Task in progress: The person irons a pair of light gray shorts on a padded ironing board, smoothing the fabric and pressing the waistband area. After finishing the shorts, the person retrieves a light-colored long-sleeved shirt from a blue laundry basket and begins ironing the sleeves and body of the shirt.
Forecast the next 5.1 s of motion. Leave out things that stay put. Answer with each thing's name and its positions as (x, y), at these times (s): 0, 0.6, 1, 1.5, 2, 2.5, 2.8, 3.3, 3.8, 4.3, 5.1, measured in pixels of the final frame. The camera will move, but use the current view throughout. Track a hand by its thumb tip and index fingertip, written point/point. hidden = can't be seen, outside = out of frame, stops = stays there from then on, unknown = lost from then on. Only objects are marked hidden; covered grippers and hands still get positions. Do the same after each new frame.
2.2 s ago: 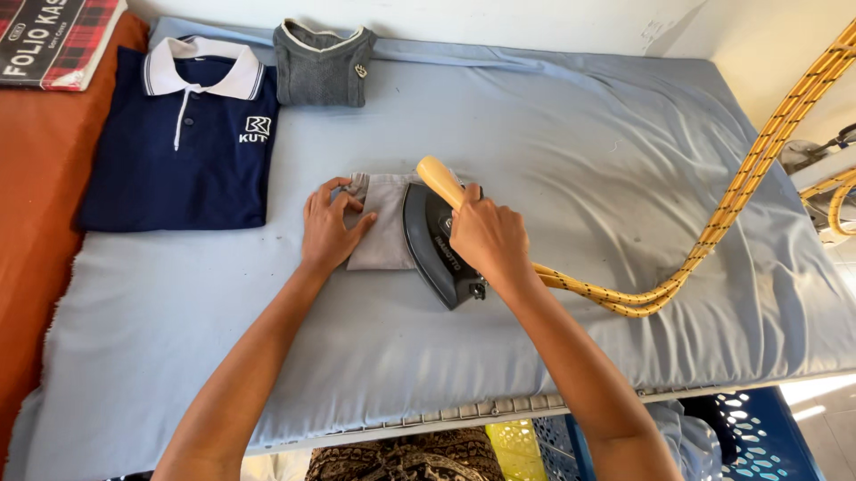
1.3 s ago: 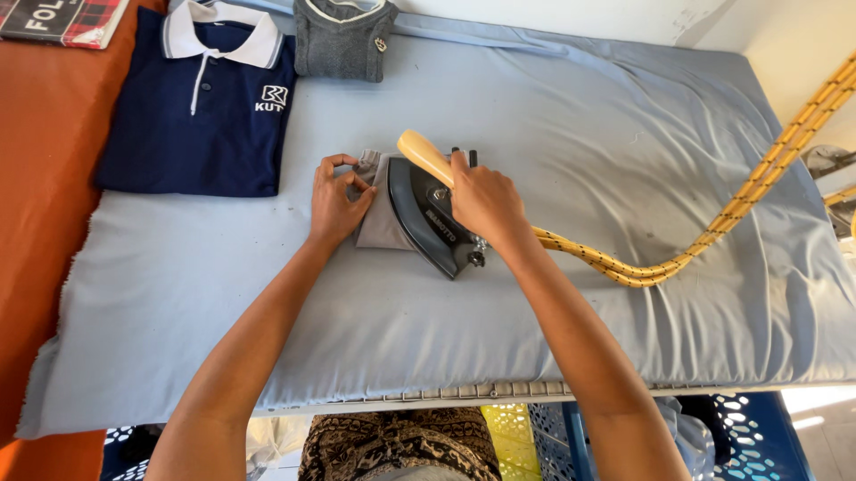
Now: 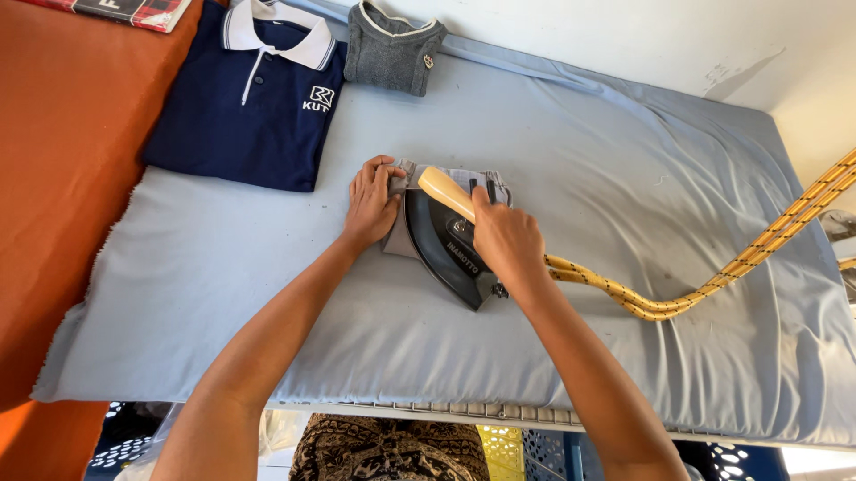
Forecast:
black steam iron with wooden handle: (455, 240) (451, 261) (483, 289) (502, 246) (495, 231) (496, 228) (498, 203) (502, 202) (499, 219) (495, 196) (484, 220)
left hand: (397, 196)/(399, 174) (396, 173)/(400, 171) (434, 210)/(423, 178) (432, 201)/(434, 164) (444, 194)/(456, 162) (438, 197)/(451, 167) (433, 204)/(450, 169) (428, 205)/(447, 171) (431, 199)/(447, 170) (428, 197)/(448, 169) (413, 189)/(422, 157)
right hand: (487, 214)/(486, 204) (478, 240)/(476, 224) (502, 275)/(518, 266) (515, 238)/(529, 182) (517, 219)/(520, 168) (511, 214)/(510, 156) (511, 181)/(519, 127) (515, 184)/(523, 130) (519, 203)/(535, 145) (514, 179)/(519, 122) (516, 211)/(494, 147)

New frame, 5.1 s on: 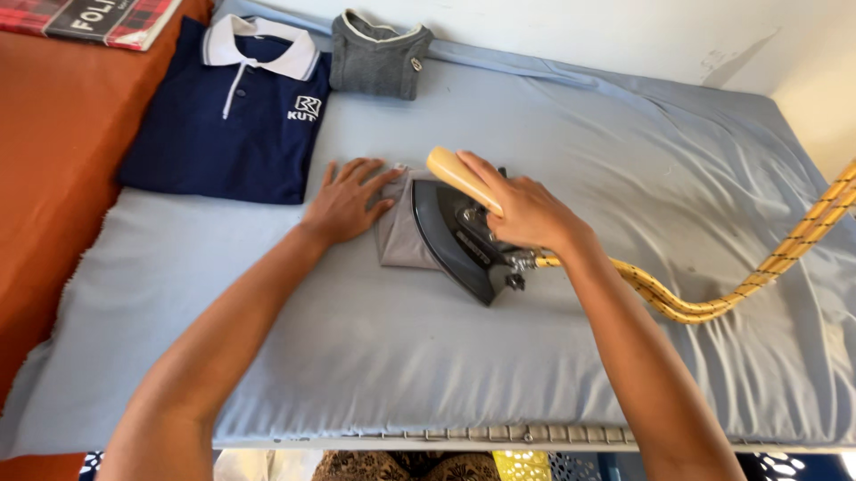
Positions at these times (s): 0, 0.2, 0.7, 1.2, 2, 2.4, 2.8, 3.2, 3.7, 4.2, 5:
black steam iron with wooden handle: (464, 230) (456, 218) (442, 255) (466, 273) (487, 212) (487, 212) (492, 210) (495, 226) (487, 237) (466, 198) (453, 219)
left hand: (389, 205)/(396, 171) (386, 201)/(392, 168) (373, 186)/(379, 158) (401, 225)/(409, 180) (411, 186)/(409, 173) (436, 220)/(436, 185) (437, 222)/(439, 188) (437, 222)/(438, 188) (412, 228)/(413, 186) (413, 220)/(408, 175) (377, 180)/(363, 147)
right hand: (496, 218)/(467, 153) (477, 204)/(469, 158) (469, 236)/(452, 197) (496, 257)/(493, 227) (517, 203)/(521, 165) (522, 198)/(523, 168) (522, 199)/(527, 157) (529, 211)/(534, 189) (516, 224)/(526, 198) (493, 183)/(495, 158) (480, 197)/(472, 167)

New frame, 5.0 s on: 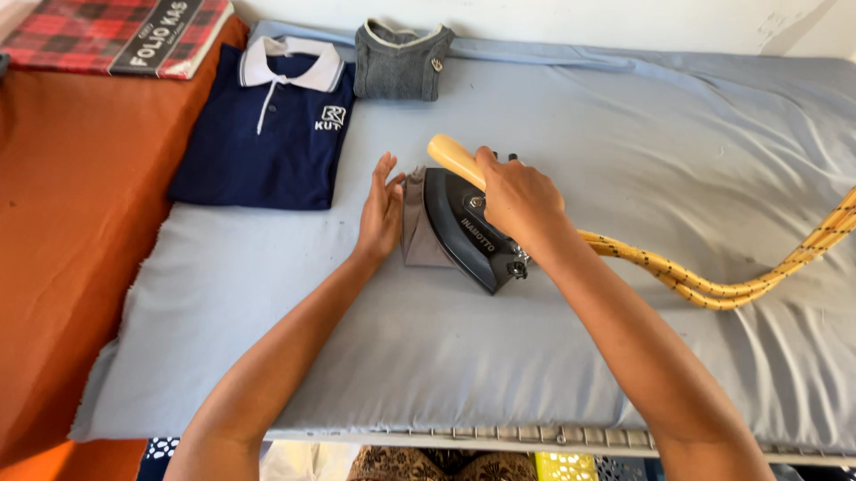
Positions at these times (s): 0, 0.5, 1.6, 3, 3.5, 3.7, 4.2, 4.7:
black steam iron with wooden handle: (472, 219) (489, 268) (477, 225) (482, 290) (506, 225) (504, 199) (494, 228) (483, 215)
left hand: (399, 185)/(386, 154) (410, 193)/(406, 165) (411, 211)/(416, 180) (418, 194)/(413, 178) (439, 219)/(436, 180) (439, 219)/(439, 189) (428, 219)/(428, 185) (423, 217)/(426, 183)
right hand: (499, 196)/(490, 166) (523, 240)/(520, 223) (511, 198)/(511, 177) (513, 266)/(506, 242) (538, 204)/(543, 180) (532, 176)/(532, 149) (530, 202)/(526, 178) (509, 203)/(508, 166)

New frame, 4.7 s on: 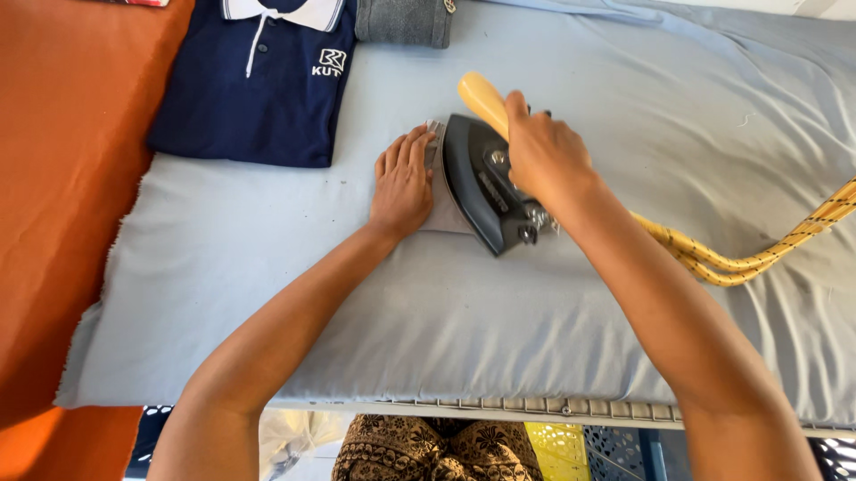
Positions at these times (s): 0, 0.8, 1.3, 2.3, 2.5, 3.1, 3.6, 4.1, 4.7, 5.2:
black steam iron with wooden handle: (492, 174) (524, 159) (545, 196) (487, 156) (475, 152) (506, 239) (527, 162) (555, 236) (666, 214) (667, 208)
left hand: (425, 175)/(429, 136) (427, 176)/(439, 146) (419, 182)/(442, 148) (419, 178)/(412, 124) (400, 169)/(387, 115) (425, 169)/(420, 131) (432, 175)/(427, 135) (429, 172)/(429, 133) (467, 187)/(469, 142) (512, 231)/(518, 186)
right hand: (522, 161)/(523, 118) (564, 136)/(571, 100) (586, 178)/(595, 153) (523, 127)/(522, 99) (508, 118)/(504, 93) (546, 203)/(547, 192) (563, 132)/(568, 109) (597, 228)/(602, 194) (712, 196)/(720, 172) (630, 210)/(637, 186)

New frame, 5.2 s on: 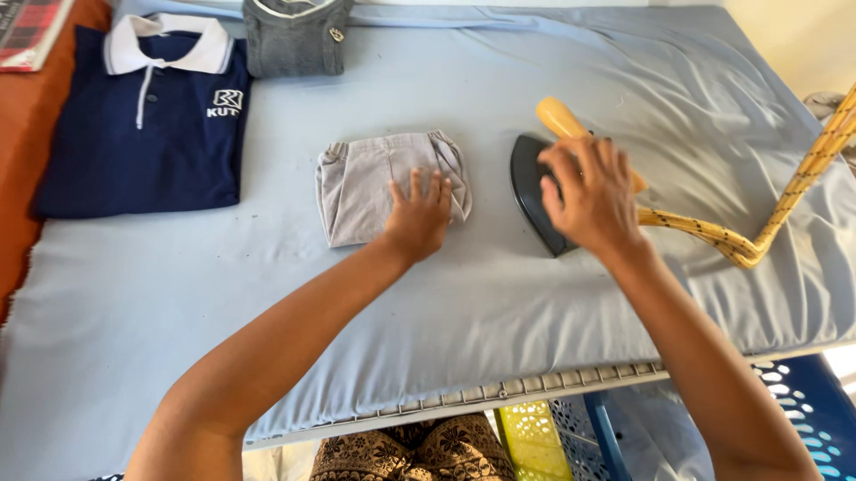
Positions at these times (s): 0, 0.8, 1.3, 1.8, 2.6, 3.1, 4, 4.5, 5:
folded light gray shorts: (392, 187) (444, 216) (449, 252) (390, 143) (316, 43) (316, 43) hidden hidden hidden
light blue button-up shirt: hidden hidden hidden hidden hidden hidden (800, 444) (755, 431) (765, 470)
left hand: (451, 221)/(450, 177) (351, 196)/(367, 189) (403, 243)/(397, 233) (345, 148)/(321, 115) (273, 51)/(230, 18) (426, 203)/(421, 170) (713, 440)/(737, 401) (683, 464)/(703, 448) (631, 436)/(673, 409)
right hand: (546, 183)/(546, 160) (498, 227)/(536, 186) (495, 264)/(510, 218) (432, 154)/(453, 104) (379, 44)/(393, 32) (456, 213)/(453, 188) (692, 446)/(727, 412) (801, 465)/(824, 455) (693, 454)/(683, 422)

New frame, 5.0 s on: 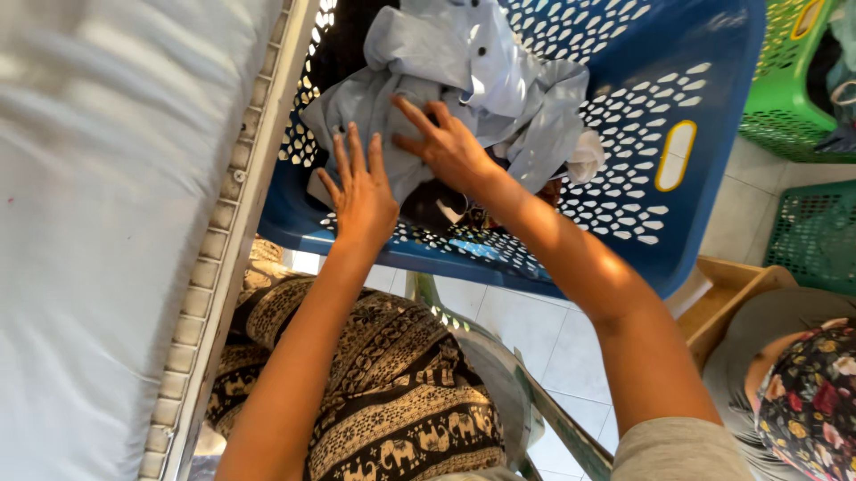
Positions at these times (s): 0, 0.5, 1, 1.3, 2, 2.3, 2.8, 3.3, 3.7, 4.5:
light blue button-up shirt: (448, 100) (529, 141) (556, 138) (604, 118) stops
dark purple patterned garment: (348, 37) (348, 37) (348, 37) (390, 69) (578, 94) (505, 67) (474, 196) (471, 197) (491, 190) (416, 184)
pale pinkish-white garment: hidden hidden hidden hidden (418, 53) (418, 53) (418, 53) (450, 51) (467, 57) (515, 95)
left hand: (379, 190)/(373, 132) (370, 187)/(368, 122) (369, 189)/(355, 131) (359, 182)/(343, 125) (356, 179)/(343, 119) (365, 183)/(356, 125) (407, 171)/(401, 127) (434, 218)/(440, 219) (436, 164)/(444, 158) (484, 233)/(485, 226)
right hand: (420, 144)/(389, 132) (607, 219)/(592, 197) (447, 212)/(445, 211) (404, 146)/(387, 109) (681, 160)/(683, 159) (466, 122)/(464, 81) (475, 254)/(462, 247) (447, 89)/(420, 55) (494, 132)/(487, 113) (434, 115)/(429, 84)

